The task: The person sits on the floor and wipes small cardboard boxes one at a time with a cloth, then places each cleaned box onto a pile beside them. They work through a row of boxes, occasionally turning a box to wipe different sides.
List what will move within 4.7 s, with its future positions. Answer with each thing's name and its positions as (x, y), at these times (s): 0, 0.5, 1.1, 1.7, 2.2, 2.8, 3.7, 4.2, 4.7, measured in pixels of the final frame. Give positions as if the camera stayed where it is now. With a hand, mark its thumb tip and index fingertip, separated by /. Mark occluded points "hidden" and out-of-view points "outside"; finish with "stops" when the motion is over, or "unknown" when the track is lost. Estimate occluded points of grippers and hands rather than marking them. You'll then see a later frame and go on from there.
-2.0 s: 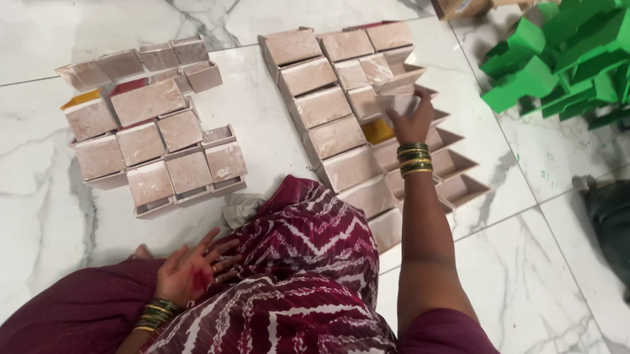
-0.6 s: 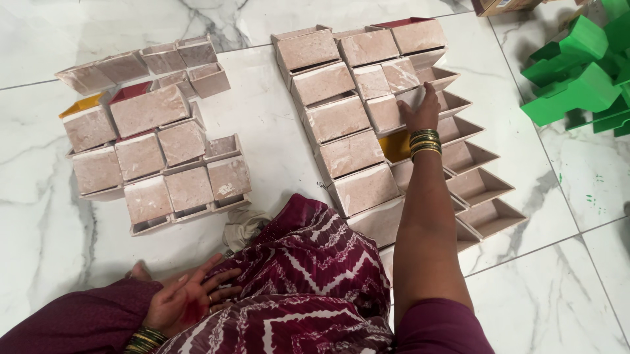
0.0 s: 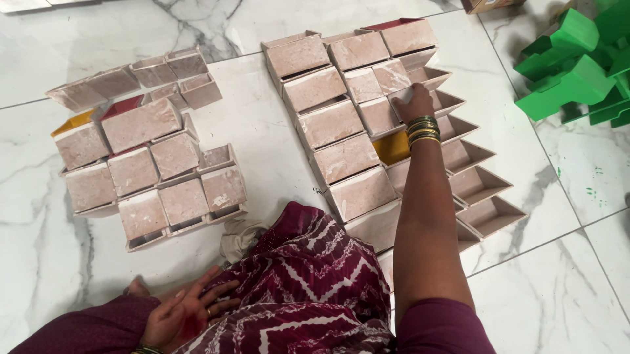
small beige box with white smears: (223, 188) (223, 188) (223, 188) (223, 188) (138, 260) (161, 244) outside outside outside
crumpled grey cloth: (242, 238) (242, 238) (217, 277) (217, 259) (248, 219) (234, 222) (212, 227) (169, 252) (184, 254)
left hand: (183, 289)/(222, 269) (185, 288)/(223, 269) outside/(174, 348) outside outside outside outside/(50, 343) outside/(51, 339) outside
right hand: (392, 99)/(414, 82) (412, 88)/(434, 67) outside/(166, 341) (140, 349)/(143, 336) (160, 271)/(188, 266) (155, 264)/(177, 224) (129, 328)/(141, 297) outside outside

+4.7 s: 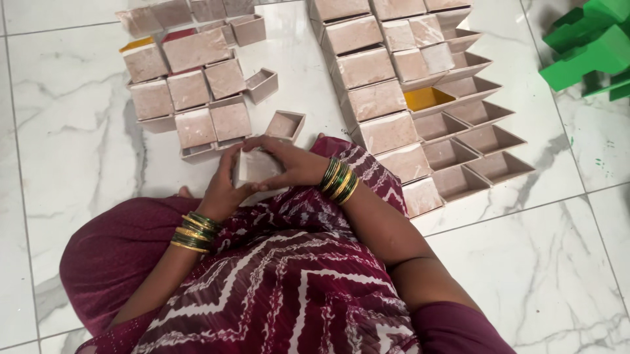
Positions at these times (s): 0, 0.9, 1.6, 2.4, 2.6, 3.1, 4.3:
small beige box with white smears: (256, 167) (422, 85) (419, 83) (421, 81) (424, 86) (423, 83) (418, 92)
crumpled grey cloth: (260, 138) (277, 145) (277, 145) (277, 145) (277, 145) (277, 145) (252, 151)
left hand: (262, 184)/(242, 142) (238, 157)/(272, 163) (248, 148)/(278, 155) (254, 151)/(283, 158) (255, 151)/(284, 158) (252, 151)/(281, 158) (218, 179)/(245, 178)
right hand: (261, 192)/(241, 145) (416, 88)/(437, 63) (411, 86)/(429, 60) (414, 78)/(433, 54) (437, 61)/(453, 46) (414, 79)/(444, 57) (235, 166)/(232, 161)

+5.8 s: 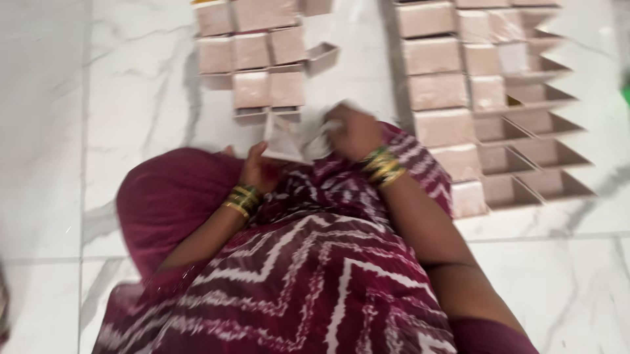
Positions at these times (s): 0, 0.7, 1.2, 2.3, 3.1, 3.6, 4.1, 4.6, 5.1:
small beige cardboard box: (283, 138) (278, 136) (380, 96) (487, 122) (488, 122) (488, 121) (492, 120) (487, 121) (488, 124)
crumpled grey cloth: (322, 138) (305, 112) (317, 124) stops
left hand: (264, 142)/(284, 142) (254, 132)/(274, 145) (273, 134)/(296, 134) (302, 127)/(318, 126) stops
right hand: (332, 134)/(325, 125) (311, 150)/(289, 115) (395, 108)/(426, 64) (490, 126)/(528, 100) (491, 127)/(528, 101) (491, 119)/(530, 98) (493, 118)/(535, 98) (489, 119)/(521, 97) (505, 101)/(542, 86)

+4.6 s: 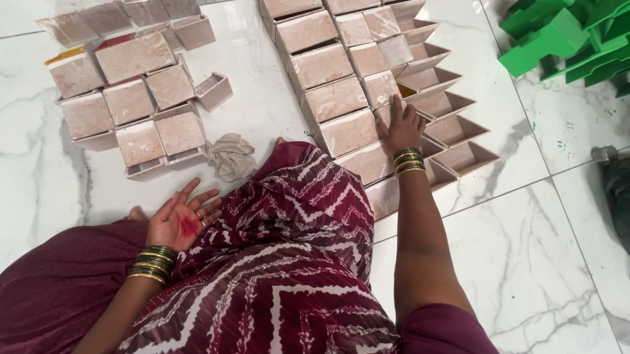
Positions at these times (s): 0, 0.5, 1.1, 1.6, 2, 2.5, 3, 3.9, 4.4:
small beige cardboard box: (214, 90) (214, 90) (214, 90) (214, 90) (214, 90) (214, 90) (201, 87) (150, 200) (158, 200)
crumpled grey cloth: (231, 157) (231, 157) (231, 157) (231, 157) (231, 157) (226, 157) (208, 121) (180, 240) (154, 178)
left hand: (175, 191)/(200, 179) (175, 190)/(200, 178) (173, 193)/(198, 181) (173, 199)/(199, 186) (166, 197)/(192, 183) (154, 203)/(179, 189) (146, 191)/(173, 180) (121, 207)/(159, 193) (155, 221)/(163, 163)
right hand: (376, 121)/(397, 95) (383, 103)/(410, 81) (370, 111)/(391, 89) (408, 100)/(419, 86) (427, 149)/(424, 142) (191, 169)/(202, 160) (186, 119)/(165, 105) (190, 259)/(170, 238) (193, 224)/(178, 211)

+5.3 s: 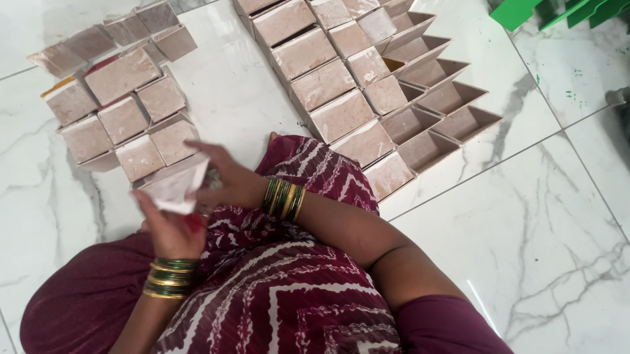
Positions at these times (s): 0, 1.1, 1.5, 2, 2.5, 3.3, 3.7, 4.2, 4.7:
small beige cardboard box: (175, 187) (419, 118) (407, 121) stops
crumpled grey cloth: (211, 180) (189, 190) stops
left hand: (127, 191)/(172, 171) (183, 202)/(211, 196) (188, 202)/(214, 196) (191, 203)/(216, 196) (194, 203)/(216, 195) (199, 200)/(220, 193) (197, 201)/(219, 193) stops
right hand: (191, 198)/(186, 137) (399, 129)/(433, 94) (383, 132)/(414, 99) (381, 128)/(407, 94) (382, 123)/(401, 95) (452, 111)/(474, 101) (440, 171)/(445, 166) (413, 167)/(430, 164) (422, 158)/(449, 151)

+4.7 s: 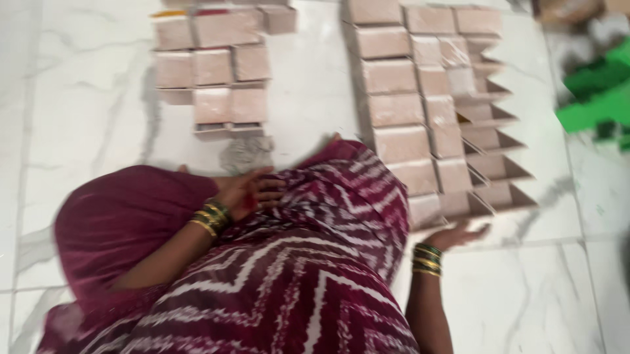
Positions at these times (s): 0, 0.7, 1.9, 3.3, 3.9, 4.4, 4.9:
small beige cardboard box: (281, 20) (281, 20) (293, 38) (254, 162) (233, 160) (218, 135) (222, 136)
crumpled grey cloth: (246, 154) (226, 147) (268, 9) (234, 143) (247, 158) (249, 125) hidden
left hand: (257, 167)/(274, 170) (240, 154)/(254, 162) (249, 127)/(272, 138) (228, 143)/(242, 136) (194, 141)/(217, 139) (195, 139)/(209, 147) (195, 151)/(215, 171)
right hand: (471, 214)/(495, 218) (243, 155)/(252, 138) (263, 19)/(265, 6) (244, 160)/(231, 137) (240, 166)/(234, 131) (248, 145)/(245, 110) (228, 177)/(237, 114)

